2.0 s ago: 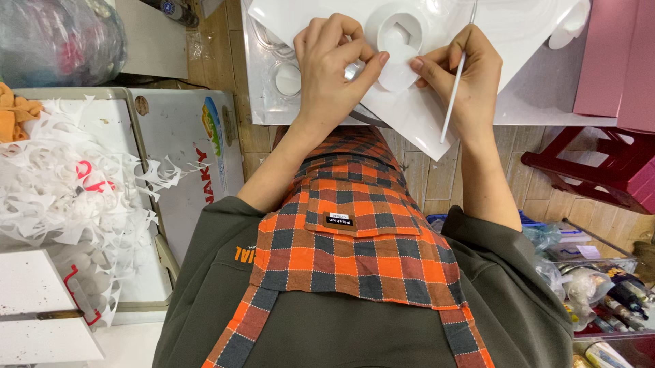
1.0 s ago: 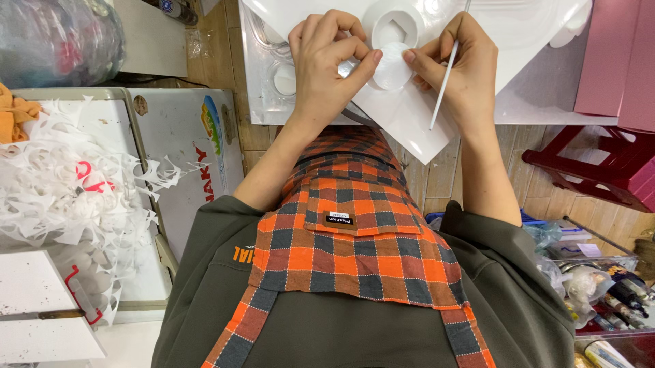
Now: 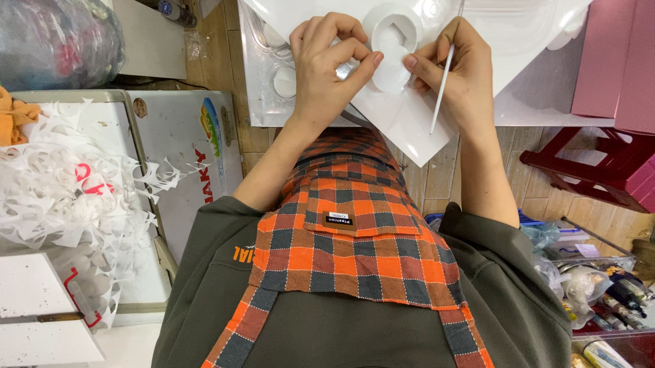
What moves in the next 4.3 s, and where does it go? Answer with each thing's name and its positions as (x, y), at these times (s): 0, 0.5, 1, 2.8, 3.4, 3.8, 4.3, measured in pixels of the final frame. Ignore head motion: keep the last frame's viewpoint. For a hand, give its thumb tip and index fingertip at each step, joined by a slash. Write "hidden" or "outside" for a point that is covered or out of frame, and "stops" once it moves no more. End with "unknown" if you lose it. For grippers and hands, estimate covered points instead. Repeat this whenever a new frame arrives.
thin white paintbrush: (446, 72) (447, 64) (441, 73) (533, 46) (458, 132) (533, 73) (501, 72)
white paper flower: (392, 30) (393, 36) (396, 37) (394, 44) (399, 52) (396, 44) (390, 36)
left hand: (381, 58)/(366, 66) (389, 64)/(384, 53) (390, 67)/(381, 57) (392, 70)/(384, 59) (396, 79)/(386, 72) (377, 60)/(386, 61) (362, 42)/(371, 37)
right hand: (408, 55)/(441, 55) (404, 58)/(440, 55) (412, 57)/(424, 62) outside (433, 99)/(434, 94) (525, 9)/(520, 0) unknown

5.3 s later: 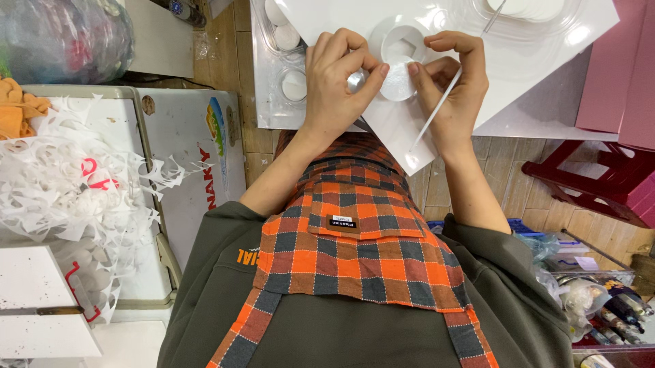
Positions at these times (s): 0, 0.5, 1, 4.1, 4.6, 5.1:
thin white paintbrush: (453, 82) (448, 81) (437, 85) hidden (466, 129) (464, 114)
white paper disc: hidden hidden hidden (375, 50) (376, 62) (413, 99)
left hand: (386, 69)/(373, 74) (385, 69)/(371, 72) (399, 78)/(392, 70) (369, 48)/(372, 40) (372, 60)/(377, 51) (408, 98)/(400, 83)
right hand: (412, 65)/(435, 50) (406, 66)/(431, 49) (415, 77)/(424, 81) unknown

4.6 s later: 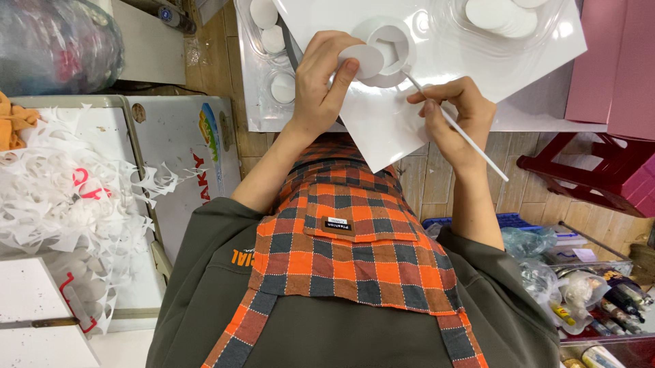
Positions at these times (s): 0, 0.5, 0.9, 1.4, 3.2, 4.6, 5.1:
thin white paintbrush: (454, 125) (451, 110) (465, 104) (445, 86) (434, 78) (494, 61) (532, 43)
white paper disc: (361, 61) (401, 97) (408, 89) (385, 75) (382, 69) hidden hidden
left hand: (357, 60)/(362, 51) (395, 96)/(387, 81) (374, 76)/(367, 64) (372, 66)/(358, 72) (380, 71)/(367, 66) (389, 77)/(373, 43) (382, 87)/(376, 85)
right hand: (426, 100)/(429, 94) (419, 101)/(426, 85) (427, 80)/(437, 83) (402, 62)/(433, 70) (396, 68)/(424, 78) (476, 16)/(490, 29) unknown

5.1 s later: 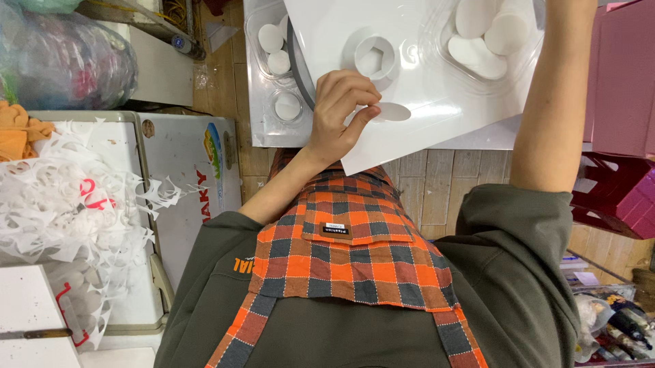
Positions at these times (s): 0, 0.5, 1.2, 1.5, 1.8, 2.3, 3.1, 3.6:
thin white paintbrush: (514, 68) (552, 50) (428, 137) (428, 141) (425, 141) (436, 101) (424, 89) (422, 88)
white paper disc: (390, 111) (346, 81) (352, 81) (353, 81) (355, 79) (383, 91) (376, 82) (376, 84)
left hand: (379, 106)/(373, 104) (326, 72)/(348, 68) (334, 70)/(351, 69) (336, 70)/(354, 72) (336, 67)/(356, 71) (374, 86)/(361, 92) (364, 77)/(355, 84) (364, 80)/(354, 88)

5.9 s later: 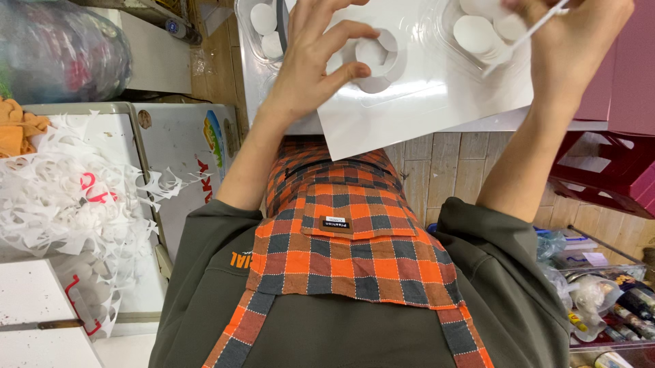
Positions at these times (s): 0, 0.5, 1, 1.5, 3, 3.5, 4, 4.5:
thin white paintbrush: hidden hidden (575, 31) (432, 143) (439, 83) (424, 83) (431, 78) (486, 88)
white paper disc: hidden (347, 86) (343, 102) (350, 118) (385, 88) (386, 85) (387, 84) hidden
left hand: (373, 73)/(368, 43) (340, 60)/(336, 72) (336, 80)/(339, 86) (346, 102)/(341, 104) (377, 77)/(366, 72) (387, 88)/(376, 80) (377, 83)/(373, 75) (381, 78)/(371, 74)

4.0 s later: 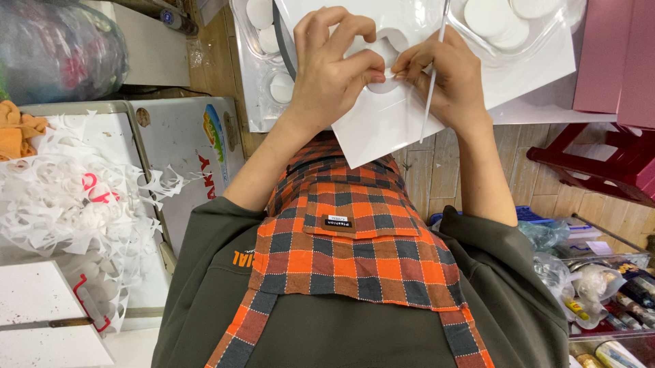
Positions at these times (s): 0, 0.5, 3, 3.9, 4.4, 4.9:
thin white paintbrush: (434, 70) (491, 81) hidden (471, 133) (450, 70) (442, 63)
white paper flower: (385, 54) (387, 50) (386, 47) (390, 51) (383, 41) (383, 41)
white paper disc: hidden hidden (379, 101) (390, 105) (391, 79) (388, 76)
left hand: (378, 76)/(373, 68) (382, 71)/(371, 68) (371, 97)/(359, 92) (374, 99)/(363, 100) (379, 82)/(367, 84) (377, 80)/(362, 85)
right hand: (410, 70)/(420, 78) (448, 40)/(467, 28) unknown

